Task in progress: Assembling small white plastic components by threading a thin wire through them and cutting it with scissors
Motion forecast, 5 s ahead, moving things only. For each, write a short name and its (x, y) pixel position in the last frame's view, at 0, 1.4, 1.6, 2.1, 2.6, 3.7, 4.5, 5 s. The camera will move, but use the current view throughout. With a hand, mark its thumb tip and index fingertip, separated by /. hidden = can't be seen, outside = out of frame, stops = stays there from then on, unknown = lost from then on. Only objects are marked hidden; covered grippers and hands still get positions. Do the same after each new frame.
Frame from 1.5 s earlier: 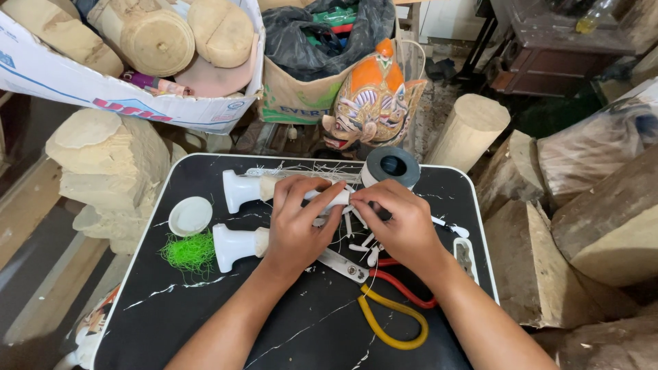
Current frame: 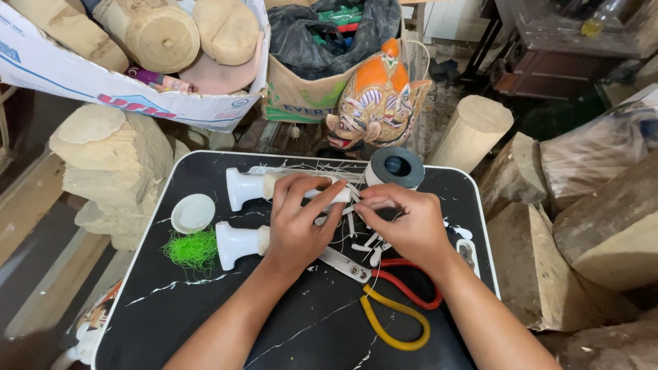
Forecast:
thin white thread: (355, 192) (354, 192) (354, 193) (354, 194) (356, 192) (356, 194) (354, 193) (360, 208)
left hand: (341, 194)/(345, 181) (339, 194)/(345, 182) (341, 194)/(345, 182) (340, 194)/(346, 182) (341, 195)/(347, 184) (340, 195)/(349, 184) (339, 193)/(343, 182) (343, 196)/(328, 190)

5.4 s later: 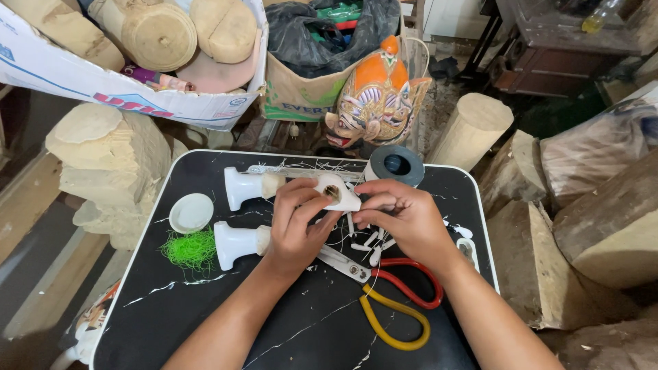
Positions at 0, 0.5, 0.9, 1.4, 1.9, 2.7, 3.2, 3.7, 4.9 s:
thin white thread: (360, 209) (360, 210) (358, 210) (356, 210) (355, 211) (355, 210) (355, 208) (356, 208) (337, 216)
left hand: (342, 196)/(330, 196) (341, 198)/(332, 203) (344, 192)/(334, 194) (349, 194)/(333, 197) (336, 203)/(330, 205) (329, 202)/(326, 207) (334, 202)/(329, 205) (331, 198)/(327, 204) (268, 183)/(275, 188)
right hand: (356, 218)/(354, 190) (356, 218)/(350, 194) (355, 212)/(352, 192) (356, 208)/(355, 199) (354, 208)/(352, 199) (351, 206)/(349, 197) (356, 201)/(354, 192) (353, 202)/(351, 194) (350, 203)/(351, 185)

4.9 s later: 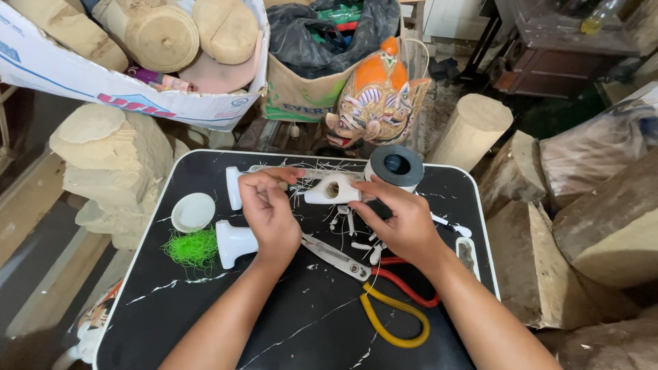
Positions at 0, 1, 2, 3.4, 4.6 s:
left hand: (269, 181)/(276, 186) (301, 190)/(304, 197) (298, 183)/(302, 191) (328, 193)/(319, 191) (321, 178)/(313, 187)

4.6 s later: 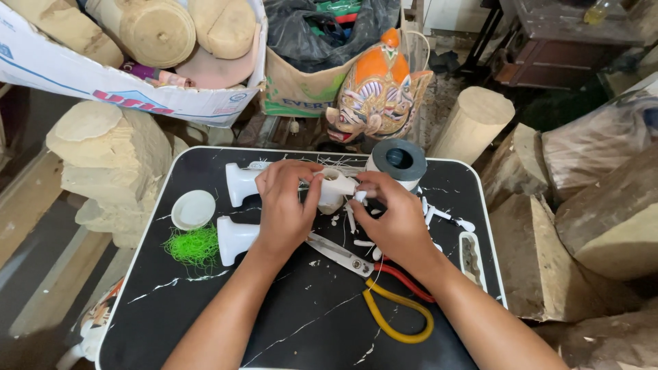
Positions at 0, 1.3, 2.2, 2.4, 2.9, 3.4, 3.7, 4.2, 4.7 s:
thin white thread: (347, 207) (346, 203) (355, 187) (354, 187) (353, 188) (347, 194) (346, 186) stops
left hand: (321, 174)/(313, 183) (307, 166)/(304, 175) (293, 167)/(292, 176) (291, 168)/(291, 177) (292, 169)/(293, 176) (321, 174)/(311, 180) (328, 178)/(318, 184) (337, 182)/(323, 184) (339, 190)/(330, 193)
right hand: (353, 202)/(358, 174) (350, 198)/(352, 177) (353, 195)/(352, 175) (352, 196)/(352, 175) (351, 196)/(353, 176) (354, 194)/(354, 176) (352, 195)/(350, 177) (349, 198)/(348, 179) (348, 201)/(349, 189)

